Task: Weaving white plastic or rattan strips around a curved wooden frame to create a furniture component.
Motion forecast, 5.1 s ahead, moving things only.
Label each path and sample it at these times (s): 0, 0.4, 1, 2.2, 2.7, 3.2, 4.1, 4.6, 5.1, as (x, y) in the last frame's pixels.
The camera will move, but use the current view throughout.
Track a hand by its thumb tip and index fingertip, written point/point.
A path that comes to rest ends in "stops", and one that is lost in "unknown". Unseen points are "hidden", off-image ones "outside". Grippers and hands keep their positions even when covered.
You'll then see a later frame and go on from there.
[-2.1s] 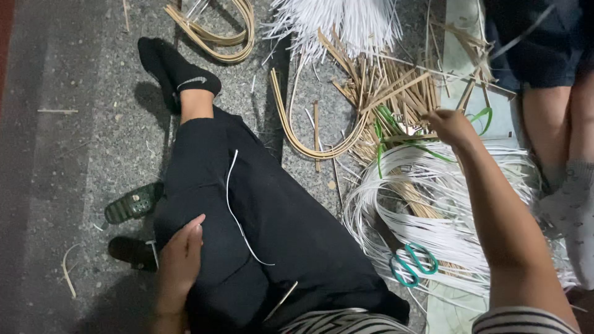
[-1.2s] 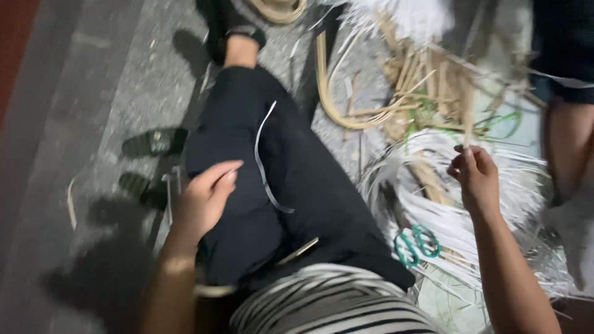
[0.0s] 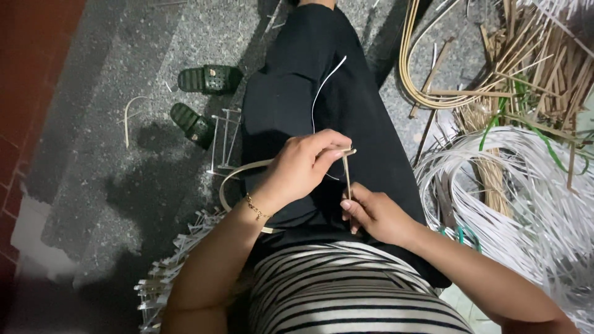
U-shaped wooden frame strip: (222, 188) (226, 186) (252, 176) (235, 180) (216, 201) (218, 199) stops
short straight wooden strip: (348, 182) (347, 188) (354, 195) (348, 194) (332, 200) (333, 197) (345, 199) stops
long white plastic strip: hidden hidden hidden hidden (411, 113) (385, 119) (381, 110) (379, 140) (358, 167)
left hand: (339, 149)/(346, 139) (349, 159)/(356, 152) (340, 161)/(343, 151) (333, 158)/(334, 149) (321, 166)/(321, 158) (321, 160)/(320, 151) (345, 166)/(345, 160) (346, 164)/(352, 157) (353, 163)/(351, 158)
right hand: (344, 203)/(347, 205) (342, 204)/(343, 206) (371, 193)/(365, 186) (452, 62)/(451, 59) (533, 59)/(504, 47) unknown

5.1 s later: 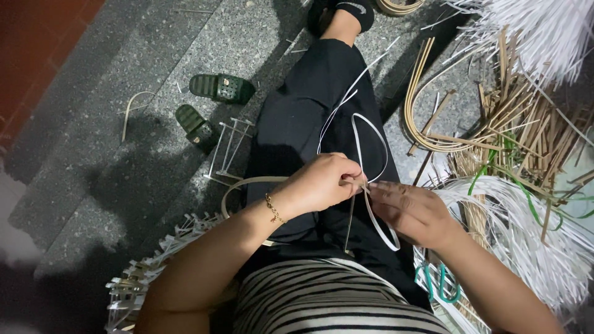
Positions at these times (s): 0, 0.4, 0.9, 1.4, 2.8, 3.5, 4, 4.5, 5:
long white plastic strip: (365, 190) (363, 180) (361, 174) (373, 138) (400, 182) (418, 233) (404, 211) (380, 148) (354, 134)
left hand: (359, 186)/(358, 181) (360, 186)/(363, 183) (355, 186)/(358, 184) (358, 189)/(364, 168) (357, 178)/(358, 173) (355, 178)/(361, 174) (356, 179)/(362, 172) (358, 187)/(357, 179) (349, 176)/(350, 172)
right hand: (376, 210)/(382, 207) (370, 212)/(375, 210) (369, 204)/(369, 196) (367, 163)/(364, 171) (386, 189)/(379, 183) (367, 202)/(372, 200) (373, 196)/(372, 190) (352, 177)/(353, 183) (354, 196)/(351, 199)

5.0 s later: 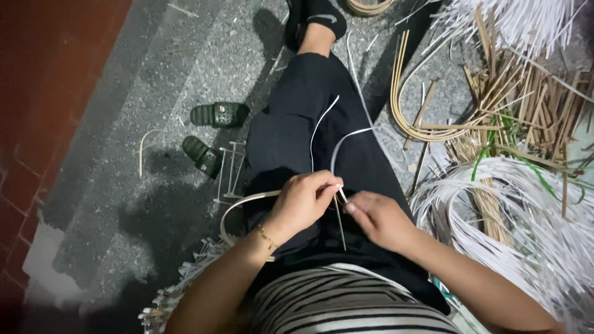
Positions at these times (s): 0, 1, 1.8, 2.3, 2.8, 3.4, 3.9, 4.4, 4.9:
U-shaped wooden frame strip: (223, 223) (228, 224) (220, 227) (220, 233) (220, 237) (249, 264) (225, 221) (221, 231) (224, 232)
short straight wooden strip: (340, 221) (349, 228) (337, 217) (338, 225) (338, 228) (343, 234) (334, 220) stops
long white plastic strip: (340, 144) (348, 145) (365, 166) (350, 161) (360, 146) (352, 149) (398, 184) (381, 142) (349, 185)
left hand: (339, 186)/(340, 182) (354, 205)/(349, 200) (332, 187)/(331, 184) (329, 196)/(335, 187) (331, 205)/(332, 198) (324, 192)/(327, 185) (325, 186)/(319, 188) (331, 190)/(320, 187) (320, 187)/(322, 180)
right hand: (349, 204)/(349, 207) (340, 173)/(350, 174) (340, 224)/(347, 221) (344, 214)/(347, 216) (333, 195)/(335, 203) (328, 211)/(317, 205) (553, 203)/(546, 195) (354, 166)/(348, 181) (329, 222)/(329, 211)

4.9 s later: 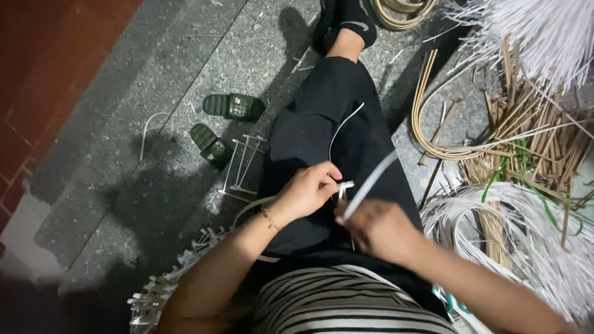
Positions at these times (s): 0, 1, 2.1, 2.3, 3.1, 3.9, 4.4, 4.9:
U-shaped wooden frame strip: (236, 221) (237, 214) (259, 262) (259, 255) (276, 256) (257, 249) (261, 250) (256, 249)
short straight wooden strip: (347, 221) (341, 220) (363, 191) (370, 171) (373, 251) (377, 253) (386, 237) (386, 246)
long white plastic strip: (367, 187) (400, 192) (411, 206) (411, 165) (369, 253) (329, 195) (326, 225) (328, 212)
left hand: (336, 187)/(338, 180) (334, 191)/(329, 186) (328, 174)/(331, 175) (327, 181)/(328, 178) (323, 215)/(314, 208) (323, 220)/(322, 215) (330, 209)/(324, 206) (328, 207)/(322, 209)
right hand: (343, 223)/(344, 211) (551, 193)/(545, 190) (333, 223)/(336, 222) (345, 210)/(336, 199) (353, 185)/(332, 181) (334, 191)/(326, 195) (329, 231)/(320, 239) (332, 227)/(323, 230)

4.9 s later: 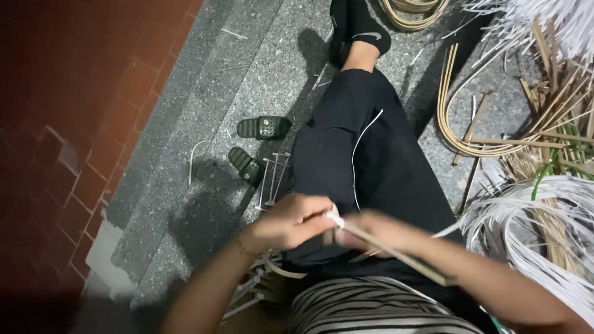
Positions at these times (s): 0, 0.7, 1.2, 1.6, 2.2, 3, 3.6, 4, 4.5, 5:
U-shaped wooden frame strip: (267, 262) (265, 270) (283, 267) (277, 266) (274, 267) (265, 269) (270, 272) (274, 271) (282, 269) (280, 271)
short straight wooden strip: (394, 252) (373, 218) (387, 254) (351, 207) (365, 210) (382, 242) (378, 238) (383, 251) (381, 249) (373, 244)
long white plastic strip: (338, 222) (338, 228) (362, 223) (344, 206) (346, 226) (338, 215) (341, 195) (395, 239) (343, 207) (342, 202)
left hand: (333, 218)/(329, 220) (327, 204)/(325, 207) (335, 228)/(329, 221) (335, 212)/(332, 209) (335, 210)/(326, 208) (333, 230)/(324, 228) (333, 232)/(325, 227) (333, 235)/(325, 233) (336, 241)/(327, 235) (332, 233)/(321, 233)
right hand: (346, 236)/(338, 240) (347, 253)/(352, 255) (353, 216)/(353, 213) (362, 225)/(364, 224) (370, 248)/(354, 241) (344, 209)/(341, 210) (352, 189)/(350, 191) (346, 216)/(337, 219) (352, 207)/(348, 209) (356, 193)/(354, 196)

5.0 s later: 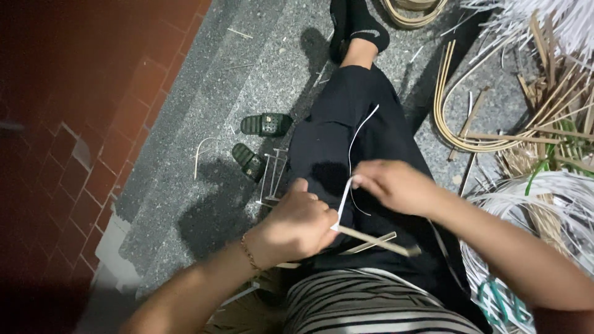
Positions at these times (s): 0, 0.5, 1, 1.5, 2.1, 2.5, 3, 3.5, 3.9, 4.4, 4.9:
U-shaped wooden frame strip: (281, 265) (272, 269) (371, 238) (279, 267) (370, 242) (369, 242) (368, 242) (285, 265) (281, 266) (271, 225) (269, 222)
short straight wooden strip: (375, 241) (368, 218) (388, 264) (387, 233) (384, 248) (385, 249) (383, 249) (378, 240) (384, 210) (387, 243) (364, 215)
long white plastic strip: (344, 199) (345, 196) (396, 246) (347, 244) (351, 208) (352, 218) (357, 209) (358, 208) (372, 224) (369, 215) (352, 222)
left hand: (334, 230)/(323, 229) (332, 219)/(322, 218) (344, 252)/(335, 244) (341, 223)/(331, 224) (344, 238)/(333, 234) (345, 238)/(335, 235) (348, 238)/(336, 234) (345, 235)/(336, 229) (347, 233)/(345, 207) (355, 241)/(346, 235) (345, 213)/(345, 201)
right hand: (359, 190)/(358, 194) (362, 199)/(360, 198) (356, 221)/(347, 224) (358, 256)/(363, 261) (361, 207)/(361, 209) (363, 224)/(355, 220) (370, 205)/(364, 207) (379, 209)/(370, 210) (390, 255)/(392, 257) (384, 212)/(373, 203) (369, 239)/(373, 238)

